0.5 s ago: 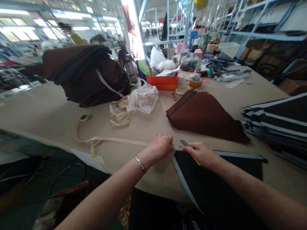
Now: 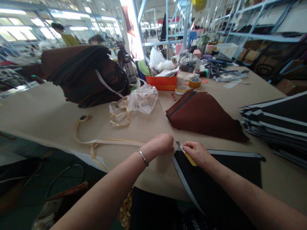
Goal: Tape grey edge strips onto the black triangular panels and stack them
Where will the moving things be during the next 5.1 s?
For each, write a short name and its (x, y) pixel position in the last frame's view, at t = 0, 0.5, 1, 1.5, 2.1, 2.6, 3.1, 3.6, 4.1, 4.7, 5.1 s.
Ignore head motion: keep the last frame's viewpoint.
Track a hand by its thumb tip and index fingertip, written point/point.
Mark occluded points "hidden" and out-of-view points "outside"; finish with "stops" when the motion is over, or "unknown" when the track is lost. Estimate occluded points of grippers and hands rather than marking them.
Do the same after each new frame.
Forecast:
black triangular fabric panel: (213, 184) (213, 184) (213, 184) (213, 184) (282, 99) outside stops
black triangular fabric panel: (204, 116) (204, 116) (204, 116) (204, 116) (204, 116) (204, 116) (198, 114) (201, 112) (204, 109) (214, 158) (221, 158)
yellow-handled knife: (187, 154) (183, 160) (182, 159) outside outside outside (208, 94) (211, 90) (222, 81) (255, 168) (278, 154)
long grey tape strip: (127, 142) (125, 142) (127, 144) (137, 149) (145, 148) (136, 148) (133, 146) (131, 147) (130, 149) (130, 152) (157, 148)
left hand: (172, 150)/(171, 145) (174, 148)/(173, 143) (180, 145)/(174, 151) (170, 144)/(167, 145) (168, 144)/(166, 144) (169, 144)/(166, 145) (168, 143)/(166, 147) (168, 143)/(166, 148) (168, 144)/(166, 148) (169, 139)/(166, 144) (201, 165)/(198, 171)
right hand: (182, 148)/(183, 153) (182, 154)/(177, 146) (182, 152)/(178, 144) (288, 219)/(280, 220) outside outside (203, 100)/(205, 98) (207, 96)/(207, 94) (215, 86)/(212, 86) (259, 174)/(250, 174) (265, 155)/(259, 154)

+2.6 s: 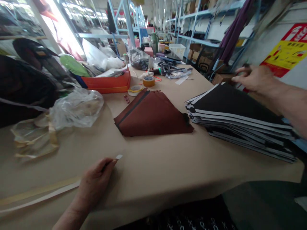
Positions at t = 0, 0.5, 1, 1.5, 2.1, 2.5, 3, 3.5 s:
black triangular fabric panel: (151, 115) (150, 117) (152, 114) (150, 112) (165, 162) (171, 160) (167, 147) (167, 158)
yellow-handled knife: (242, 72) (159, 93) (159, 90) (162, 81) (199, 157) (212, 138) (180, 133) (194, 172)
long grey tape strip: (53, 194) (44, 194) (44, 196) (41, 200) (29, 212) (88, 181) (99, 190) (105, 200)
left hand: (116, 162)/(116, 164) (114, 163)/(115, 167) (114, 163)/(115, 169) (115, 164)/(115, 169) (112, 159)/(111, 166) (153, 175)/(150, 183) (167, 177)/(163, 185) (178, 183)/(175, 194)
right hand: (229, 78)/(228, 82) (155, 100)/(158, 98) (157, 96)/(157, 94) (157, 86)/(156, 87) (201, 162)/(197, 163) (205, 142)/(203, 141) (181, 139)/(176, 135) (184, 183)/(185, 182)

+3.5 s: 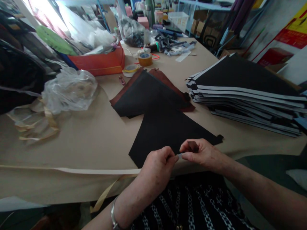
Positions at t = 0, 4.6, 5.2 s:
yellow-handled knife: (193, 147) (138, 158) (147, 173)
long grey tape strip: (106, 172) (81, 192) (63, 199)
left hand: (176, 157)/(173, 166) (19, 194)/(16, 200) (127, 170)/(128, 170)
right hand: (182, 157)/(183, 156) (128, 154)/(128, 155) (140, 172)/(144, 173)

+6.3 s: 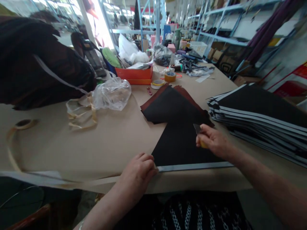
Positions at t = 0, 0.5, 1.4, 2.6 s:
black triangular fabric panel: (185, 146) (188, 144) (185, 157) (186, 172)
yellow-handled knife: (200, 136) (200, 124) (203, 130) (182, 149)
long grey tape strip: (101, 181) (109, 181) (96, 189) (108, 170)
left hand: (156, 168)/(153, 176) (160, 168)/(159, 173) (150, 156)/(148, 164) (170, 160)/(164, 167)
right hand: (197, 136)/(196, 139) (195, 130)/(201, 130) (197, 138)/(203, 139) (173, 159)/(176, 161)

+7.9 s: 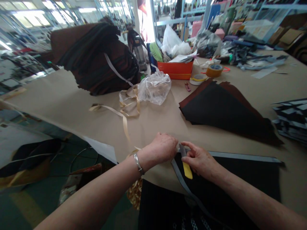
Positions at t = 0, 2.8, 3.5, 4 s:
black triangular fabric panel: (221, 110) (221, 110) (218, 102) hidden
yellow-handled knife: (186, 163) (242, 130) (241, 119) hidden
long grey tape strip: (127, 133) (133, 145) (127, 145) (150, 140)
left hand: (175, 148)/(173, 148) (159, 138)/(157, 138) (161, 137)/(158, 138) (201, 154)/(199, 155)
right hand: (184, 159)/(179, 145) (247, 129)/(243, 127) (248, 118)/(242, 118) unknown

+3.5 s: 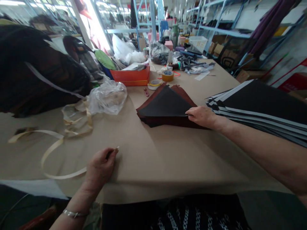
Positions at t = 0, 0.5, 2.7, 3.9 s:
black triangular fabric panel: (166, 105) hidden (175, 145) (175, 145)
yellow-handled knife: (186, 116) hidden (235, 150) (214, 161)
long grey tape strip: (65, 176) (84, 163) (183, 168) (132, 183)
left hand: (117, 151)/(115, 153) (150, 158)/(150, 159) (156, 173)/(147, 183) (60, 189)/(44, 210)

